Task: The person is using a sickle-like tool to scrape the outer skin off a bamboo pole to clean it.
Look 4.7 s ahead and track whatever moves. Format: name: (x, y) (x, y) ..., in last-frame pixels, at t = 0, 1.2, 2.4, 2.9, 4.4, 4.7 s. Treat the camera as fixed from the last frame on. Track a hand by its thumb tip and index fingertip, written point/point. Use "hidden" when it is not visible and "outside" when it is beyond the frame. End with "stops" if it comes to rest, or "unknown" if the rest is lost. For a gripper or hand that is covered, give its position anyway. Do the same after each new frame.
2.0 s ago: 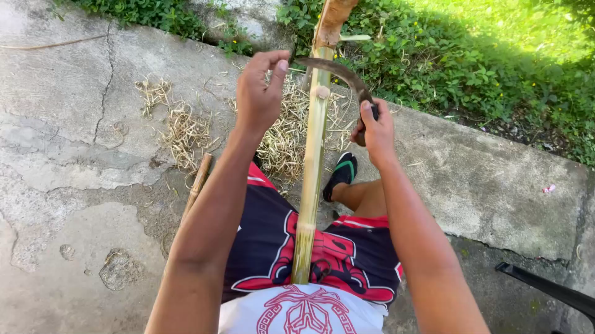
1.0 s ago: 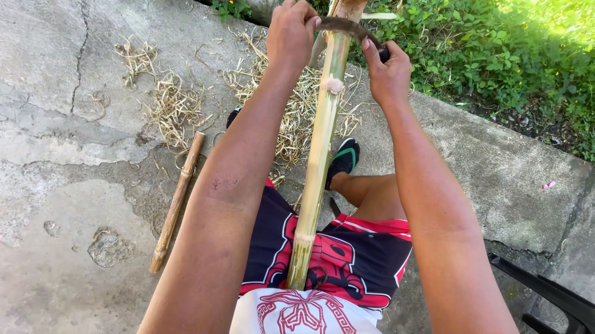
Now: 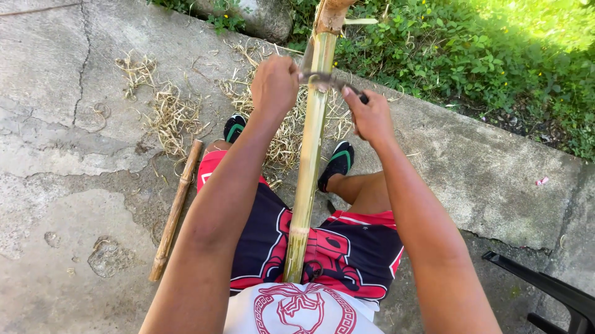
curved sickle with dark handle: (337, 83) (335, 42) (335, 24) (333, 58) (333, 52) (336, 71)
left hand: (297, 73)/(293, 81) (299, 37)/(302, 40) (299, 16)/(300, 16) (300, 51)/(301, 56) (299, 46)/(302, 53) (300, 66)/(301, 72)
right hand: (345, 91)/(352, 112) (345, 47)/(359, 64) (344, 28)/(361, 42) (344, 64)/(360, 79) (344, 59)/(360, 73) (345, 77)/(361, 89)

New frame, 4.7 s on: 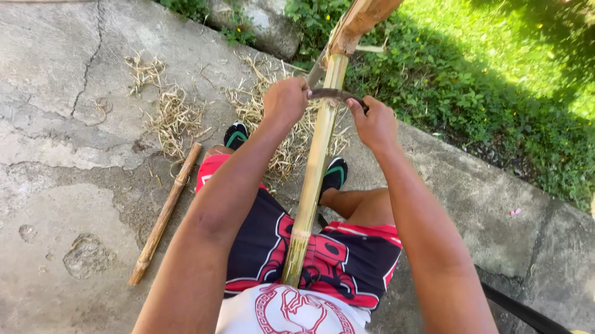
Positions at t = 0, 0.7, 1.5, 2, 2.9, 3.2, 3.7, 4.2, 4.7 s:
curved sickle with dark handle: (341, 96) (337, 51) (334, 94) (337, 47) (331, 85) (334, 73) (343, 52) (340, 70) (336, 96)
left hand: (308, 88)/(308, 93) (307, 46)/(308, 50) (299, 93)/(301, 98) (307, 46)/(309, 49) (296, 79)/(296, 84) (303, 69)/(303, 74) (317, 42)/(314, 44) (315, 59)/(311, 59) (309, 79)/(303, 87)
right hand: (349, 101)/(362, 114) (347, 56)/(362, 68) (340, 98)/(355, 111) (345, 49)/(360, 59) (337, 87)/(350, 96) (345, 78)/(356, 91) (349, 58)/(360, 71) (346, 76)/(354, 87) (341, 99)/(347, 116)

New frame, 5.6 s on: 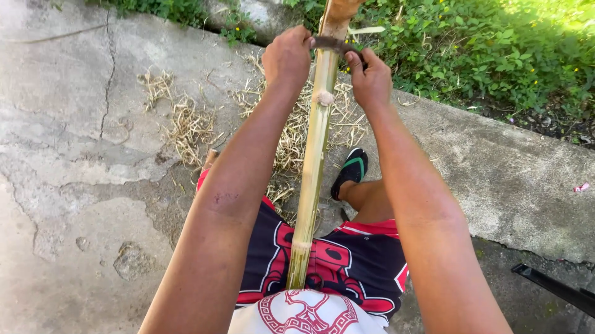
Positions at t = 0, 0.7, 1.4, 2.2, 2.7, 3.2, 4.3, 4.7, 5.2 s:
curved sickle with dark handle: (340, 46) (333, 89) (339, 45) (336, 74) (338, 79) (342, 39) (340, 75) (347, 41) (344, 55)
left hand: (312, 35)/(307, 39) (305, 81)/(296, 87) (312, 33)/(305, 35) (308, 64)/(301, 69) (308, 71)/(302, 77) (318, 27)/(311, 30) (313, 68)/(304, 76) (325, 24)/(317, 28) (321, 42)/(312, 45)
right hand: (347, 53)/(359, 68) (340, 97)/(343, 109) (346, 51)/(358, 66) (343, 81)/(352, 94) (344, 86)/(343, 87) (349, 46)/(355, 54) (347, 80)/(350, 89) (351, 49)/(351, 59) (348, 61)/(351, 71)

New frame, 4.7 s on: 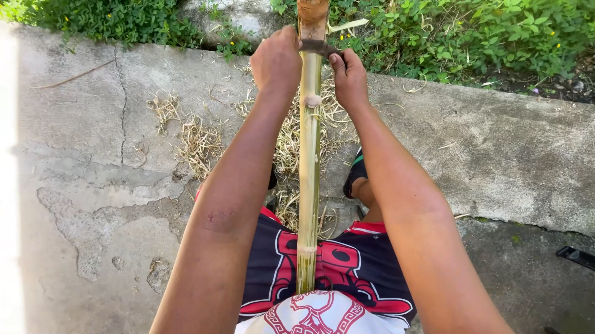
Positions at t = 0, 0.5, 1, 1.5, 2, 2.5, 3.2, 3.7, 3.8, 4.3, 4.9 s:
curved sickle with dark handle: (325, 49) (324, 64) (322, 95) (313, 90) (319, 72) (326, 49) (325, 76) (321, 92) (323, 77) (328, 50) (328, 84)
left hand: (298, 38)/(291, 43) (296, 57)/(288, 61) (293, 85)/(286, 92) (322, 165)/(312, 161) (304, 119)/(281, 96) (296, 38)/(290, 44) (290, 70)/(289, 72) (288, 91)/(284, 97) (288, 70)/(288, 71) (295, 38)/(292, 39) (295, 77)/(293, 81)
right hand: (333, 55)/(336, 65) (330, 68)/(336, 77) (329, 101)/(332, 109) (326, 99)/(331, 105) (331, 79)/(341, 87) (336, 56)/(346, 65) (333, 81)/(344, 90) (330, 97)/(338, 106) (332, 83)/(335, 90) (336, 56)/(342, 66) (336, 90)/(342, 100)

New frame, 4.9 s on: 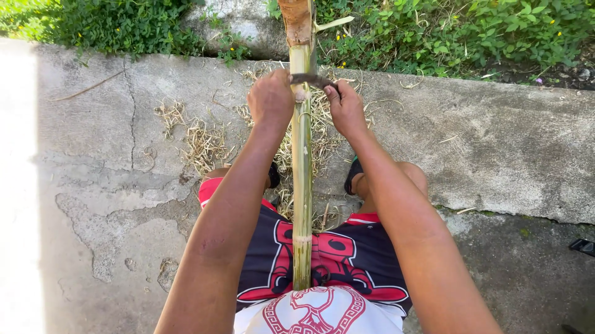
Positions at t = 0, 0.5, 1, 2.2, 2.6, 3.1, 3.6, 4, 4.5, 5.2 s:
curved sickle with dark handle: (319, 81) (317, 84) (315, 45) (318, 106) (337, 111) (356, 106) (317, 74) (306, 44) (303, 44) (309, 55)
left hand: (286, 75)/(285, 79) (284, 82)/(284, 90) (282, 34)/(279, 39) (280, 102)/(280, 109) (312, 191)/(271, 170) (322, 199)/(319, 196) (276, 96)/(258, 74) (279, 60)/(271, 36) (272, 59)/(267, 36) (277, 48)/(275, 56)
right hand: (327, 86)/(334, 96) (325, 89)/(329, 97) (324, 50)/(330, 59) (326, 111)/(332, 118) (352, 131)/(345, 141) (364, 130)/(355, 140) (330, 85)/(338, 91) (318, 48)/(331, 56) (318, 49)/(331, 57) (320, 62)/(333, 71)

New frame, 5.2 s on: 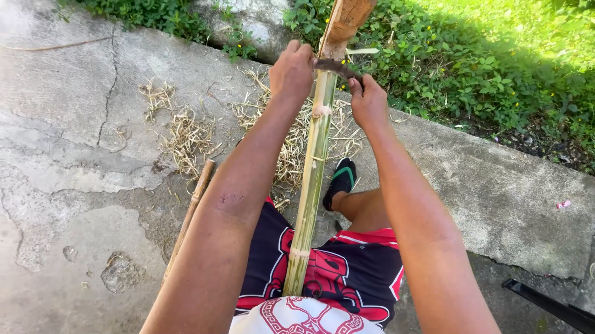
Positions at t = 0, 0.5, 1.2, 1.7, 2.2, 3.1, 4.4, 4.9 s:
curved sickle with dark handle: (342, 70) (340, 91) (345, 62) (343, 68) (334, 109) (342, 67) (348, 64) (348, 64)
left hand: (314, 55)/(308, 61) (311, 79)/(305, 81) (317, 52)/(314, 55) (316, 58)/(313, 62) (307, 98)/(299, 111) (319, 54)/(311, 63) (326, 49)/(316, 59) (325, 48)/(314, 58)
right hand: (351, 79)/(360, 89) (349, 98)/(357, 108) (353, 68)/(364, 77) (352, 77)/(362, 85) (342, 116)/(348, 128) (350, 75)/(357, 85) stops

